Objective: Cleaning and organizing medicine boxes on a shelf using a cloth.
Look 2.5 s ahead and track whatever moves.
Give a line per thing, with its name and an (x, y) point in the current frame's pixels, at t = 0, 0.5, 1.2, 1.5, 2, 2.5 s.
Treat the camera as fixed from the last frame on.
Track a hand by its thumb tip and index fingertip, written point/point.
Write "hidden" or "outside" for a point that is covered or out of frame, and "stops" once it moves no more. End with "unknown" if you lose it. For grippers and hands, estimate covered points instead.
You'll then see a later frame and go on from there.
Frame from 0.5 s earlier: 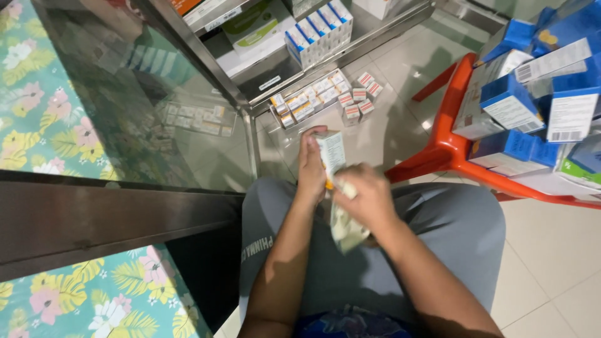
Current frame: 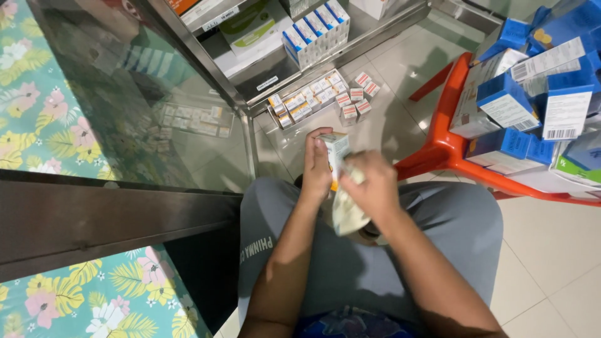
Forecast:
white and orange medicine box: (334, 158) (340, 162) (331, 158) (331, 164) (324, 160) (322, 161)
pale yellow cloth: (347, 205) (357, 186) (347, 207) (356, 208) (352, 210) (340, 223)
left hand: (317, 141)/(331, 130) (325, 145)/(340, 136) (314, 138)/(321, 123) (326, 144)/(322, 137) (292, 141)/(317, 131) (291, 139)/(316, 131)
right hand: (338, 171)/(344, 162) (353, 146)/(359, 142) (337, 168)/(342, 163) (349, 169)/(352, 163) (336, 174)/(343, 170) (317, 195)/(326, 188)

